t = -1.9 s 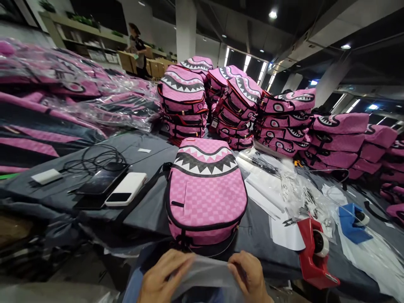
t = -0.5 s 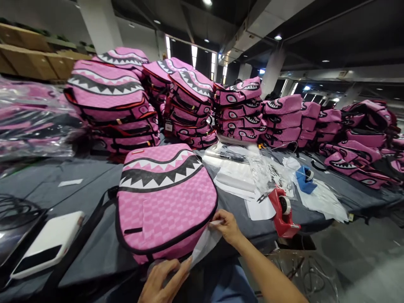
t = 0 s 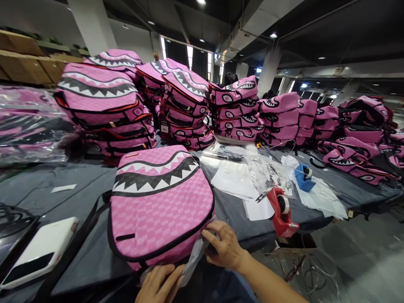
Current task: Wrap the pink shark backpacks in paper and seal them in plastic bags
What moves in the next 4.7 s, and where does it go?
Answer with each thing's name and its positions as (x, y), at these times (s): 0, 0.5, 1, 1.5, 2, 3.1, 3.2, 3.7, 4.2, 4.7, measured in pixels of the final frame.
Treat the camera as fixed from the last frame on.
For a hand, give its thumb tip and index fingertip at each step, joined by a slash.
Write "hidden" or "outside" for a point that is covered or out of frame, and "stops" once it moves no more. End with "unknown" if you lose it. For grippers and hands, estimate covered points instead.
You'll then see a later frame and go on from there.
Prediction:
pink shark backpack: (162, 205) (162, 205) (162, 205) (163, 205) (150, 195) (151, 200) (148, 202) (156, 202) (159, 198) (159, 200)
long white wrapping paper sheet: (193, 259) (190, 263) (193, 261) (187, 266) (168, 221) (180, 248) (175, 251) (182, 255) (185, 253) (186, 254)
right hand: (208, 250)/(201, 238) (206, 250)/(210, 250) (208, 254)/(205, 251) (203, 259)/(202, 251) (185, 213)/(198, 202) (194, 228)/(200, 233) (191, 239)/(193, 240) (198, 236)/(195, 240) (195, 234)/(195, 234) (192, 241)/(195, 240)

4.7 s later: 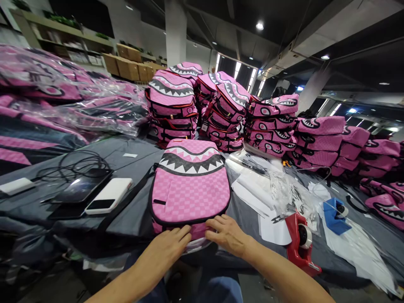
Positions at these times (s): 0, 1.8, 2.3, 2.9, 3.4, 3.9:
long white wrapping paper sheet: (197, 245) (212, 239) (211, 237) (218, 228) (200, 245) (199, 239)
right hand: (205, 235)/(207, 236) (217, 239)/(220, 231) (224, 224)/(221, 231) (229, 214)/(227, 223) (206, 245)/(210, 240) (209, 242)/(213, 244)

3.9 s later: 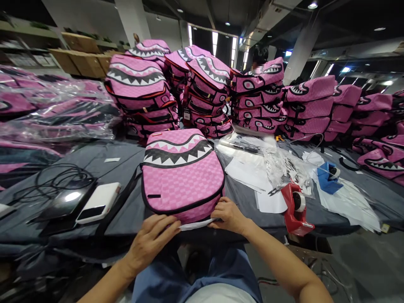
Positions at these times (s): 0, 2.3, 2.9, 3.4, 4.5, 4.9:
long white wrapping paper sheet: (196, 225) (211, 216) (215, 218) (215, 216) (218, 217) (131, 245)
left hand: (169, 229)/(178, 225) (204, 230)/(207, 229) (216, 233)/(210, 238) (212, 228)/(215, 227) (212, 229)/(212, 225) (183, 207)/(169, 189)
right hand: (206, 225)/(212, 226) (277, 225)/(274, 234) (215, 229)/(214, 234) unknown

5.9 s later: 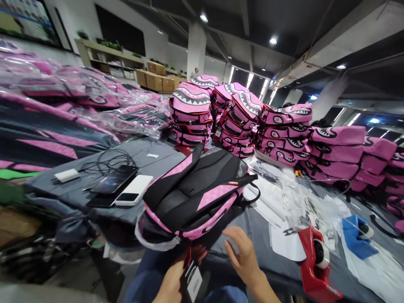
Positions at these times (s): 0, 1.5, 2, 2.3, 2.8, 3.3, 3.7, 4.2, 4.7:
small white wrapping paper sheet: (285, 242) (280, 237) (245, 275) (228, 290) (206, 268) (212, 269) (190, 274) (177, 260) (168, 267)
left hand: (190, 246)/(200, 249) (231, 276)/(234, 249) (240, 284)/(241, 277) (200, 261)/(191, 254) (187, 252)/(186, 241) (181, 254)/(187, 264) (195, 264)/(203, 262) (181, 251)/(187, 245) (183, 243)/(186, 237)
right hand: (227, 240)/(221, 233) (266, 243)/(266, 251) (250, 268)/(255, 270) (233, 277)/(236, 284) (207, 241)/(209, 249) (212, 245)/(219, 252) (184, 242)/(195, 247) (192, 238)/(198, 248) (186, 233)/(181, 242)

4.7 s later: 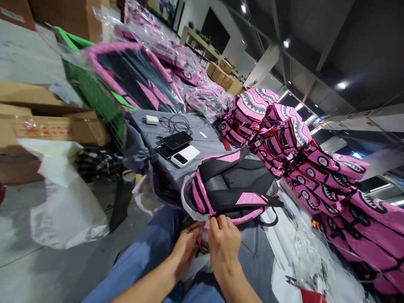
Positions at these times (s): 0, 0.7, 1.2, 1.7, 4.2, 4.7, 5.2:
small white wrapping paper sheet: (203, 242) (201, 231) (205, 230) (207, 232) (210, 256) stops
left hand: (209, 228)/(208, 222) (210, 227)/(206, 227) (208, 227)/(205, 230) (210, 238)/(209, 235) (220, 243)/(213, 243) (216, 237)/(212, 243) (219, 239)/(212, 245)
right hand: (215, 220)/(209, 226) (209, 240)/(207, 224) (214, 224)/(209, 229) (215, 227)/(209, 231) (219, 233)/(218, 238) (221, 236)/(219, 240) (217, 240)/(215, 237)

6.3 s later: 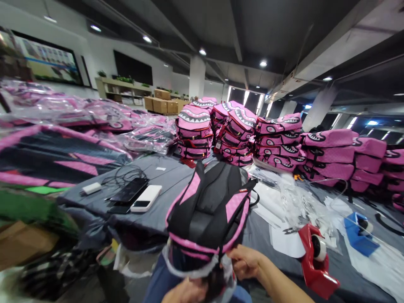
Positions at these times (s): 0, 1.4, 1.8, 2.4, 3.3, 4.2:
pink shark backpack: (210, 212) (217, 196) (213, 194) (221, 188) (216, 184) (222, 187)
right hand: (224, 260)/(228, 267) (189, 185)/(195, 188) (194, 161)/(193, 159) (217, 213)/(216, 213) (241, 181)/(244, 181) (256, 164)/(260, 163)

